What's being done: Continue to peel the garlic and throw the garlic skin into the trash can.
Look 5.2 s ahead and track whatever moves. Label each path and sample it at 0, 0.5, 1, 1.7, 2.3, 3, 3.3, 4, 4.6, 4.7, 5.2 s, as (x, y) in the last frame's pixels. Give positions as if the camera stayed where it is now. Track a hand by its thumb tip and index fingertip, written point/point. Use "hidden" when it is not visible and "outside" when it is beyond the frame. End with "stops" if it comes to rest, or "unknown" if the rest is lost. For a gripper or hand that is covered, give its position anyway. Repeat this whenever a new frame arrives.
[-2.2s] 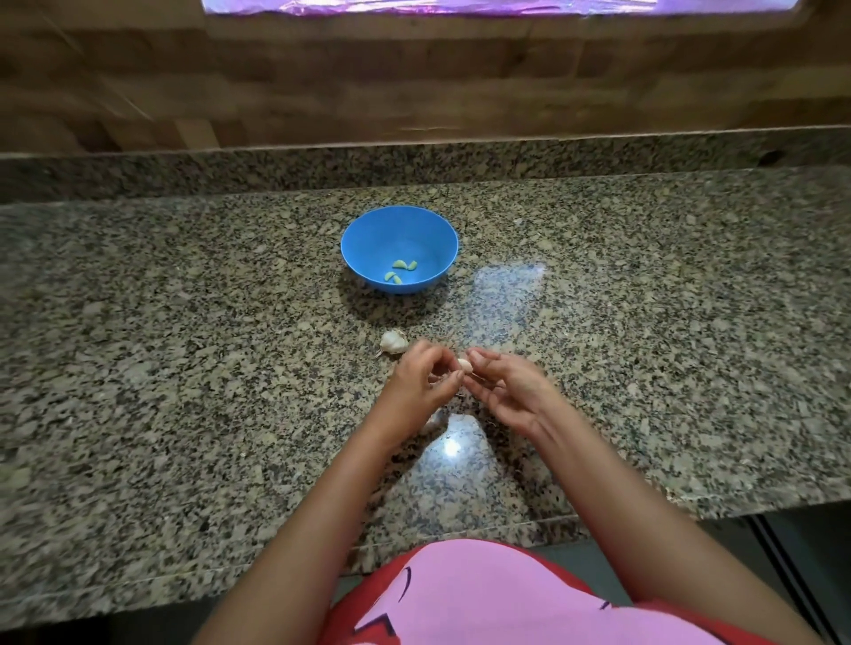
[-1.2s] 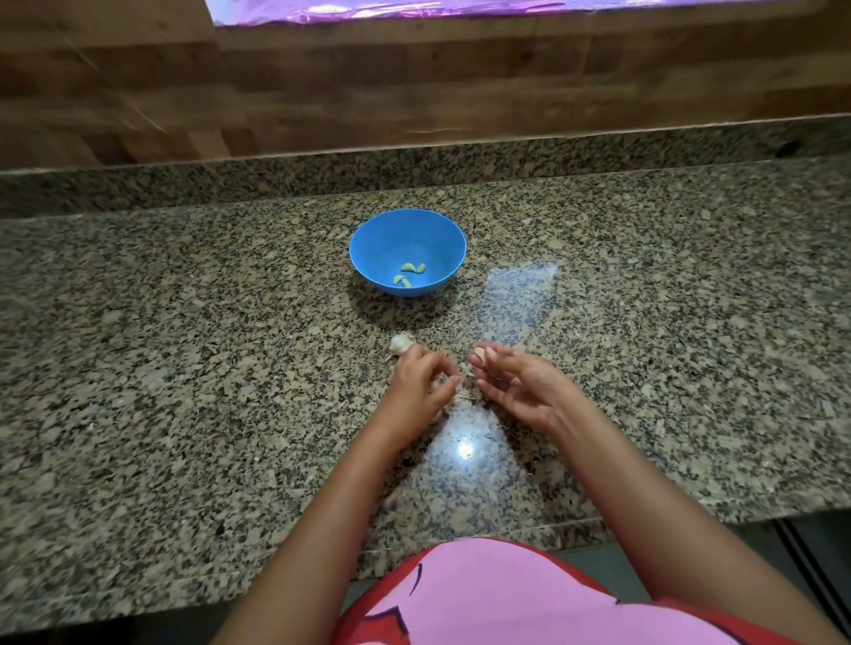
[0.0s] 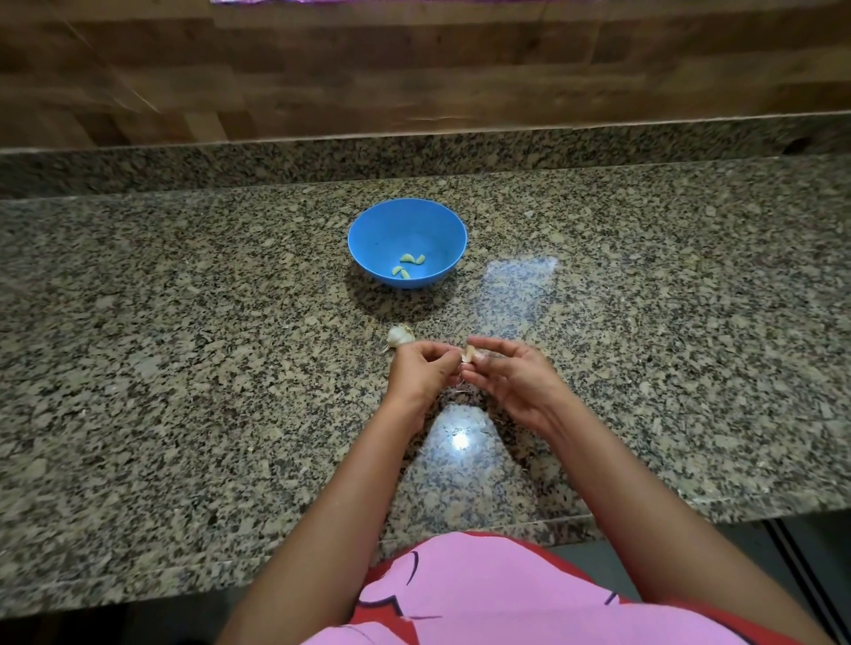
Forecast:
left hand: (457, 351)/(460, 353) (465, 354)/(461, 356) (463, 354)/(462, 354) (449, 369)/(446, 370) (466, 355)/(466, 354) (462, 349)/(458, 353) (457, 359)/(458, 346) (474, 354)/(469, 352) (476, 357)/(470, 353) (477, 358)/(470, 353) (466, 355)/(469, 358)

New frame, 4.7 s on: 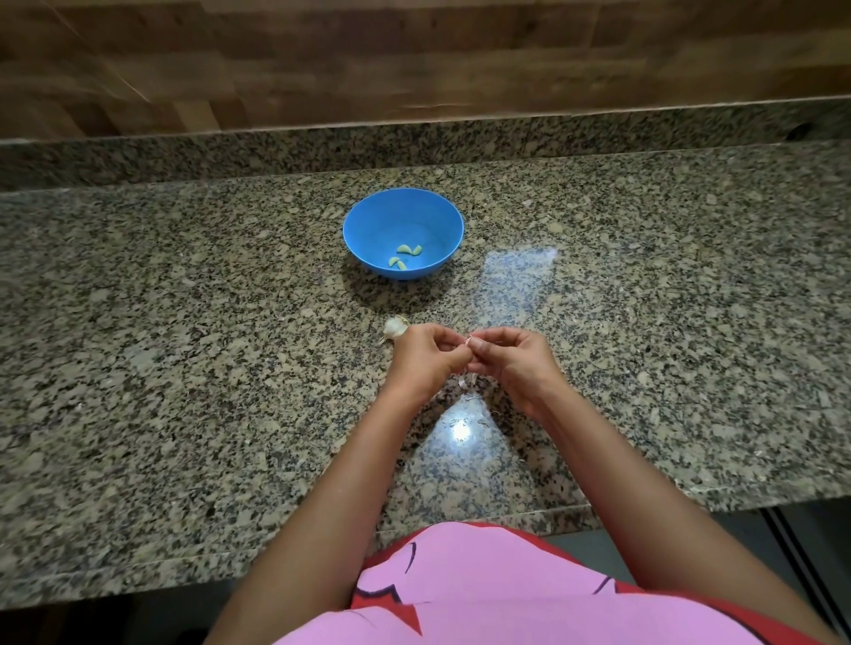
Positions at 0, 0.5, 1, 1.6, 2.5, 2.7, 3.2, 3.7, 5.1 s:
garlic clove: (469, 342) (467, 346) (464, 349) (477, 339) (472, 334) (469, 309) (461, 309) stops
garlic skin scraps: (465, 382) (465, 382) (465, 382) (465, 382) (465, 382) (465, 382) (465, 382) (433, 368) (442, 409)
left hand: (474, 349)/(467, 344) (463, 346)/(466, 349) (460, 348)/(463, 352) (456, 346)/(450, 346) (463, 342)/(460, 343) (446, 347)/(444, 344) (452, 349)/(448, 340) (424, 360)/(424, 338) (441, 414)/(447, 403)
right hand: (468, 346)/(468, 343) (468, 353)/(464, 344) (465, 356)/(462, 347) (478, 340)/(469, 336) (474, 334)/(466, 327) (471, 312)/(469, 309) (486, 310)/(481, 310) (429, 381)/(434, 329) (456, 397)/(451, 389)

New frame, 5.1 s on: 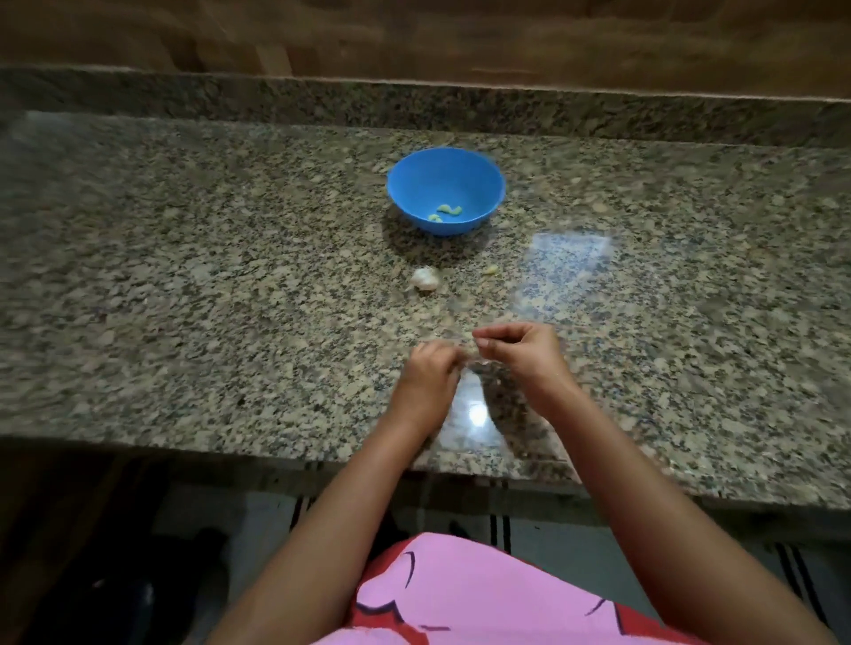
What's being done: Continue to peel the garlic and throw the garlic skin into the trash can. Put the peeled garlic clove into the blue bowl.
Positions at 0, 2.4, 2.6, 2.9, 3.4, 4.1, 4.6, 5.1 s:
garlic clove: (491, 270) hidden hidden hidden hidden (489, 266) (479, 192) (432, 212)
left hand: (459, 359)/(466, 351) outside outside outside (212, 266)/(224, 265) (420, 249)/(427, 247) (420, 240)/(427, 240) (452, 289)/(445, 273)

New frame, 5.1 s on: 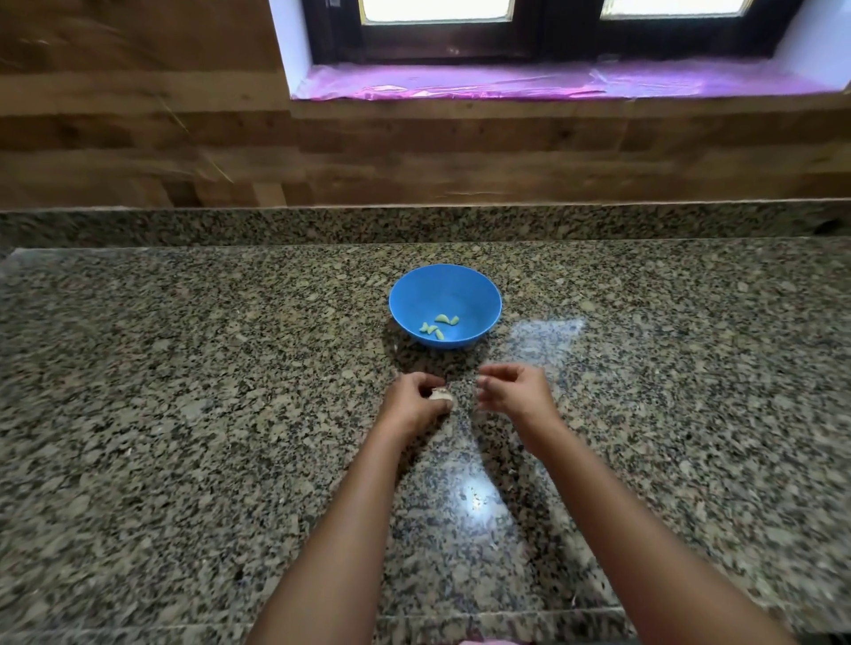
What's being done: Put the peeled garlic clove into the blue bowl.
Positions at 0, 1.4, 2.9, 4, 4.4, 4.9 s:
white garlic bulb: (440, 398) (460, 399) hidden (445, 417) stops
small garlic clove: hidden hidden (493, 409) (495, 428) (506, 424) (517, 440)
left hand: (453, 403)/(443, 386) (467, 402)/(464, 378) (474, 422)/(472, 400) (493, 431)/(495, 422) (501, 420)/(509, 421) (517, 466)/(499, 418)
right hand: (479, 380)/(477, 375) (486, 403)/(479, 399) (495, 415)/(485, 410) (497, 435)/(493, 429) (510, 425)/(511, 424) (517, 434)/(517, 437)

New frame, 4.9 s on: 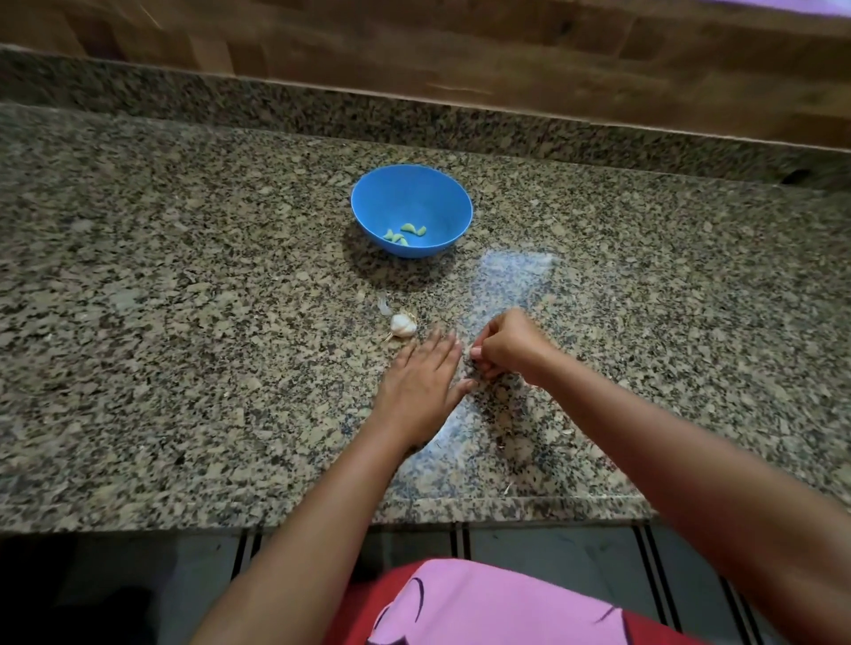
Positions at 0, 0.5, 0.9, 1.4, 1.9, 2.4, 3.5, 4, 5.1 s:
small garlic clove: (473, 354) (472, 337) (478, 333) (478, 320) (472, 333) (473, 322) (470, 330) (469, 337) (460, 342)
left hand: (471, 377)/(457, 332) (468, 337)/(474, 338) (478, 322)/(477, 343) (480, 307)/(487, 329) (472, 321)/(474, 339) (472, 322)/(479, 325) (475, 325)/(476, 331) (470, 341)/(476, 333) (457, 341)/(464, 337)
right hand: (473, 348)/(474, 351) (473, 346)/(464, 348) (476, 343)/(471, 354) (475, 329)/(474, 342) (477, 340)/(473, 348) (474, 339)/(471, 339) (472, 331)/(469, 344) (477, 343)/(472, 348) (485, 358)/(485, 356)

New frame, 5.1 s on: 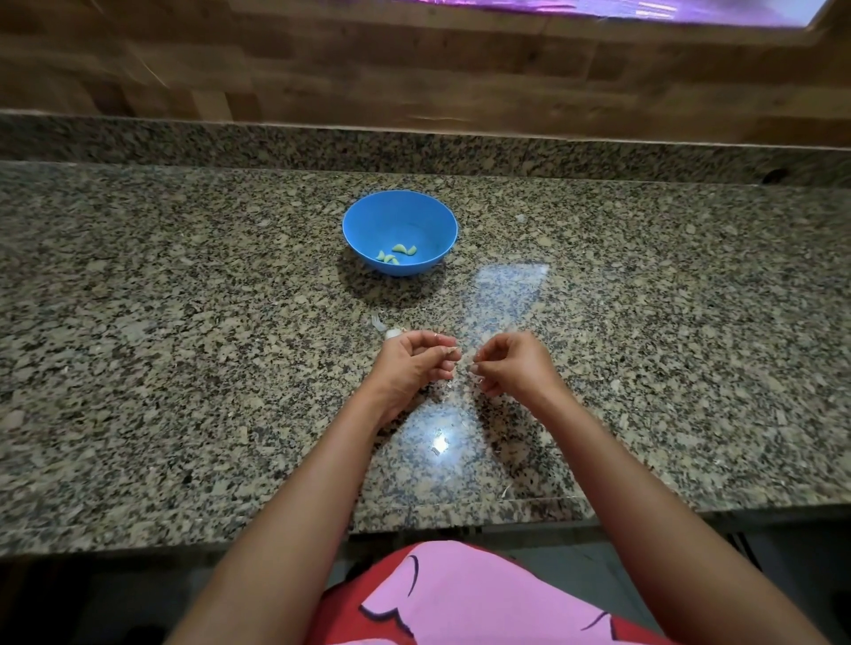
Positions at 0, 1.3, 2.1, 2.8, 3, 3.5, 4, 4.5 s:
left hand: (448, 350)/(454, 346) (454, 356)/(460, 350) (461, 356)/(463, 352) (443, 340)/(451, 341) (438, 336)/(448, 332) (448, 350)/(454, 346) (461, 350)/(459, 348) (463, 344)/(455, 330)
right hand: (477, 366)/(476, 363) (476, 349)/(475, 367) (464, 354)/(477, 345) (470, 347)/(461, 350) (444, 360)/(448, 358) (462, 356)/(463, 355) (464, 354)/(460, 350) (462, 346)/(463, 345)

